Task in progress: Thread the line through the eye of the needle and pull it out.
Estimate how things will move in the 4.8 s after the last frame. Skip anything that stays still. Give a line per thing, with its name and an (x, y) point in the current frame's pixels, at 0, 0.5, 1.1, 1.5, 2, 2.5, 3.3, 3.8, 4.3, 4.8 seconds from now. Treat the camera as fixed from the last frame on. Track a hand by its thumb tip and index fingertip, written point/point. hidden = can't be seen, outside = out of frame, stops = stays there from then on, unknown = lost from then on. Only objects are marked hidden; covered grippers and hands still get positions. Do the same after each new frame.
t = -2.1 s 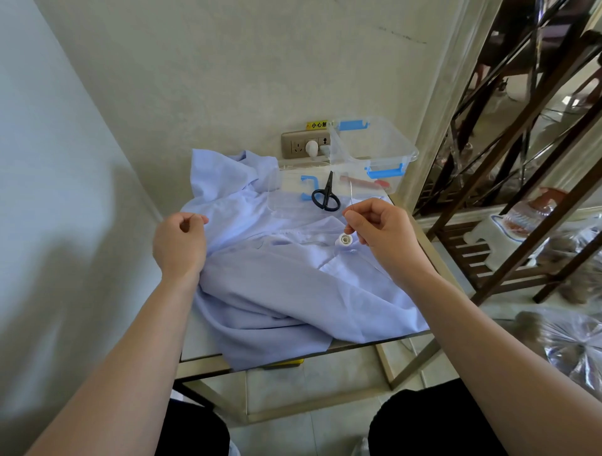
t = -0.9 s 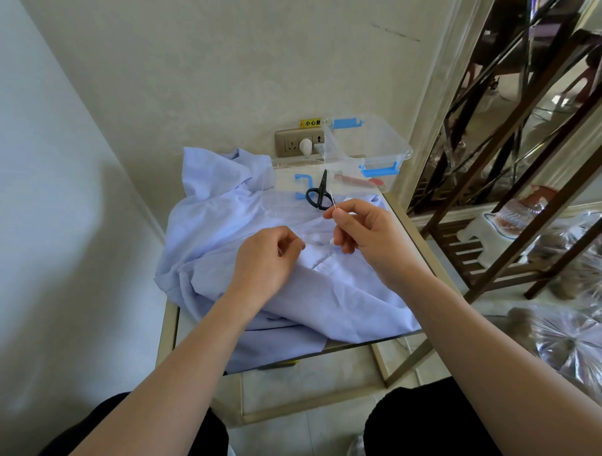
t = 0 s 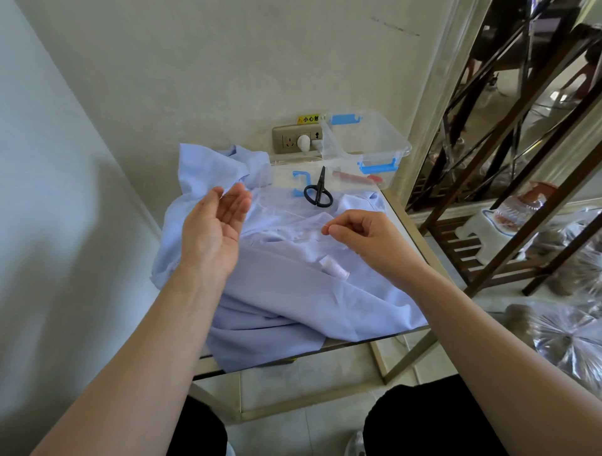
length of white thread: (282, 216) (278, 214) (329, 226) (325, 231) (290, 219) (320, 230) (314, 223) (285, 225) (328, 235) (321, 236)
left hand: (217, 191)/(226, 190) (204, 198)/(219, 192) (223, 204)/(214, 185) (324, 236)/(327, 222) (242, 198)/(243, 209) (231, 205)/(223, 184) (298, 210)/(300, 219) (229, 208)/(232, 214) (322, 230)/(331, 201) (314, 234)/(316, 239)
right hand: (332, 225)/(324, 233) (338, 223)/(330, 229) (347, 221)/(337, 227) (333, 227)/(326, 234) (339, 225)/(332, 233) (338, 227)/(333, 236) (336, 229)/(331, 236) (342, 228)/(337, 235) (336, 232)/(332, 238) (355, 230)/(330, 222)

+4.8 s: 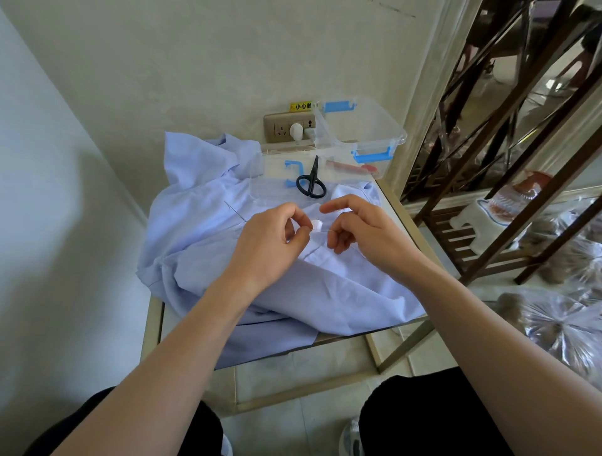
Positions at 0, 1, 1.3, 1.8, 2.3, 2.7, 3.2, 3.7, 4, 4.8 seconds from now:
length of white thread: (313, 228) (298, 228) (300, 229) (298, 229) (297, 227) (301, 227) (271, 225) (277, 228) (283, 213) (300, 224)
left hand: (305, 226)/(308, 231) (288, 220)/(289, 227) (280, 222)/(282, 228) (265, 217)/(265, 203) (237, 199)/(254, 198) (249, 225)/(270, 216) (214, 218)/(249, 209) (251, 227)/(255, 228) (227, 205)/(235, 209) (184, 212)/(172, 183)
right hand: (348, 221)/(323, 213) (310, 231)/(306, 234) (318, 227)/(317, 232) (316, 227)/(315, 233) (321, 225)/(319, 230) (329, 221)/(325, 229) (293, 228)/(291, 219) (302, 222)/(304, 228) (333, 213)/(334, 223) (322, 222)/(324, 227)

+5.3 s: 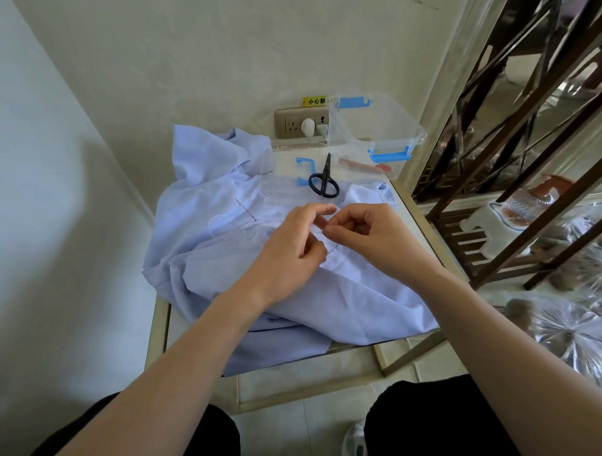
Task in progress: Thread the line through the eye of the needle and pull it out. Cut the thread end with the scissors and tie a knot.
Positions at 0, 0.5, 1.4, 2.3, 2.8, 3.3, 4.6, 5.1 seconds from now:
black scissors: (325, 180) (325, 180) (325, 180) (325, 180) (323, 179) (343, 169) (347, 266) (346, 265)
length of white thread: (322, 230) (322, 233) (317, 233) (310, 212) (300, 208) (299, 219) (309, 224) (306, 222)
left hand: (319, 241)/(338, 209) (306, 233)/(317, 235) (309, 232)/(317, 233) (308, 209)/(305, 213) (298, 207)/(297, 209) (295, 221)/(298, 221) (302, 221)/(305, 222) (301, 218)/(305, 219)
right hand: (322, 229)/(326, 235) (353, 217)/(327, 215) (320, 235)/(326, 234) (324, 180)/(319, 185) (318, 184)/(327, 187) (339, 159)/(339, 170) (330, 256)/(339, 257) (324, 261)/(342, 254)

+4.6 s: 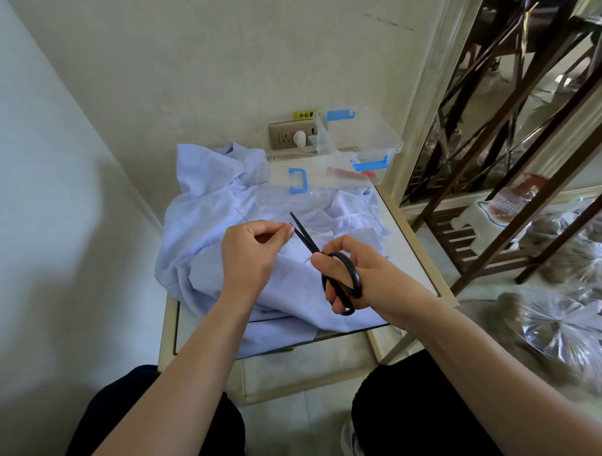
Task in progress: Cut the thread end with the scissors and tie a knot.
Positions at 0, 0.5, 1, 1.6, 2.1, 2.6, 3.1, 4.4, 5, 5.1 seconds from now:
black scissors: (326, 264) (326, 261) (327, 234) (298, 177) (290, 148) stops
white thread spool: (323, 235) (323, 235) (323, 235) (323, 235) (324, 238) (307, 206) (316, 187) (315, 173) stops
length of white thread: (294, 229) (292, 227) (287, 222) (274, 209) (284, 210) (279, 206) (269, 208) hidden hidden hidden
clear plastic box with blue latches: (358, 142) (358, 142) (358, 142) (358, 142) (358, 142) (358, 142) (358, 142) (359, 134) (362, 134) (365, 129)
left hand: (289, 227)/(292, 227) (288, 224)/(292, 225) (284, 220)/(286, 221) (269, 206)/(272, 212) (280, 207)/(281, 213) (275, 205)/(277, 209) (268, 204)/(268, 209) (267, 195)/(275, 201) (276, 195)/(279, 199) (276, 194)/(279, 197)
right hand: (309, 256)/(320, 257) (306, 260)/(322, 254) (321, 236)/(335, 227) (303, 186)/(308, 183) (320, 247)/(316, 238) (305, 218)/(305, 210) (311, 182)/(315, 185) (358, 157)/(355, 158) (351, 156)/(354, 158) (357, 151)/(360, 154)

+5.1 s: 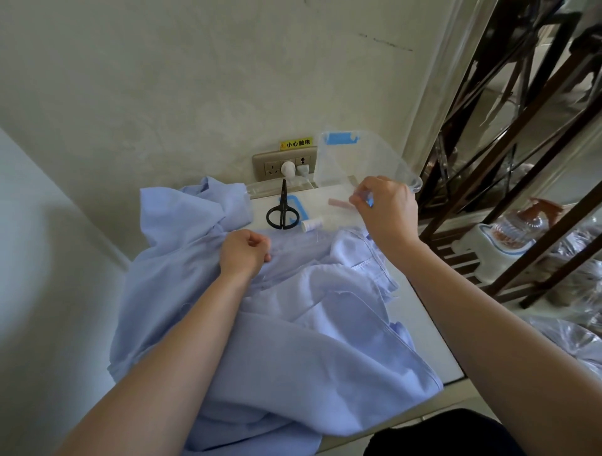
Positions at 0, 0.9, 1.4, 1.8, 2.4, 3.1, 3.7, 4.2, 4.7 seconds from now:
length of white thread: hidden hidden (306, 213) (292, 221) (289, 231) (289, 252) (274, 253) (279, 269) (289, 258)
left hand: (263, 241)/(266, 246) (259, 229)/(260, 233) (305, 213)/(305, 210) (290, 214)/(293, 216) (274, 236)/(277, 219) (292, 262)/(289, 263) (266, 246)/(272, 251) (271, 270)/(260, 272) (283, 265)/(272, 264)
right hand: (358, 193)/(360, 196) (352, 199)/(350, 191) (317, 219)/(296, 203) (295, 225)/(295, 233) (297, 231)/(300, 237) (291, 239)/(295, 245) (289, 247)/(282, 259) (283, 264)/(288, 267) (296, 246)/(298, 251)

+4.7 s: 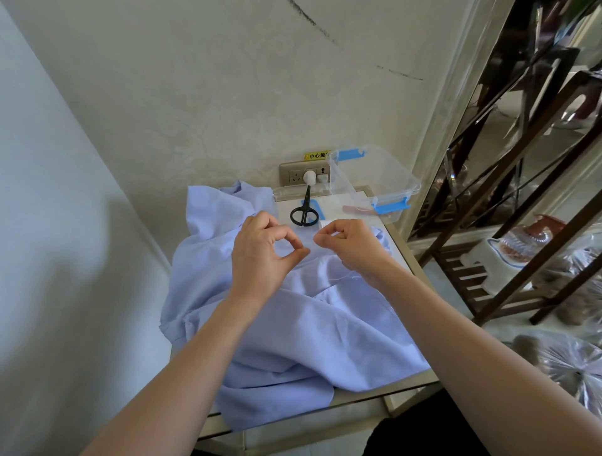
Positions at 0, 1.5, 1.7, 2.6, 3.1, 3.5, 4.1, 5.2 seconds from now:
length of white thread: (311, 244) (301, 250) (301, 248) (312, 266) (320, 275) (269, 267) (318, 277) (293, 273)
left hand: (307, 249)/(299, 247) (280, 240)/(281, 247) (251, 237)/(254, 234) (202, 260)/(196, 238) (294, 269)/(316, 280) (211, 282)/(223, 265) (273, 248)/(279, 228) (224, 262)/(243, 267)
right hand: (318, 236)/(319, 240) (321, 250)/(315, 255) (337, 250)/(331, 255) (331, 256)/(329, 265) (328, 265)/(327, 272) (331, 254)/(326, 269) (326, 265)/(324, 276) (348, 272)/(349, 283)

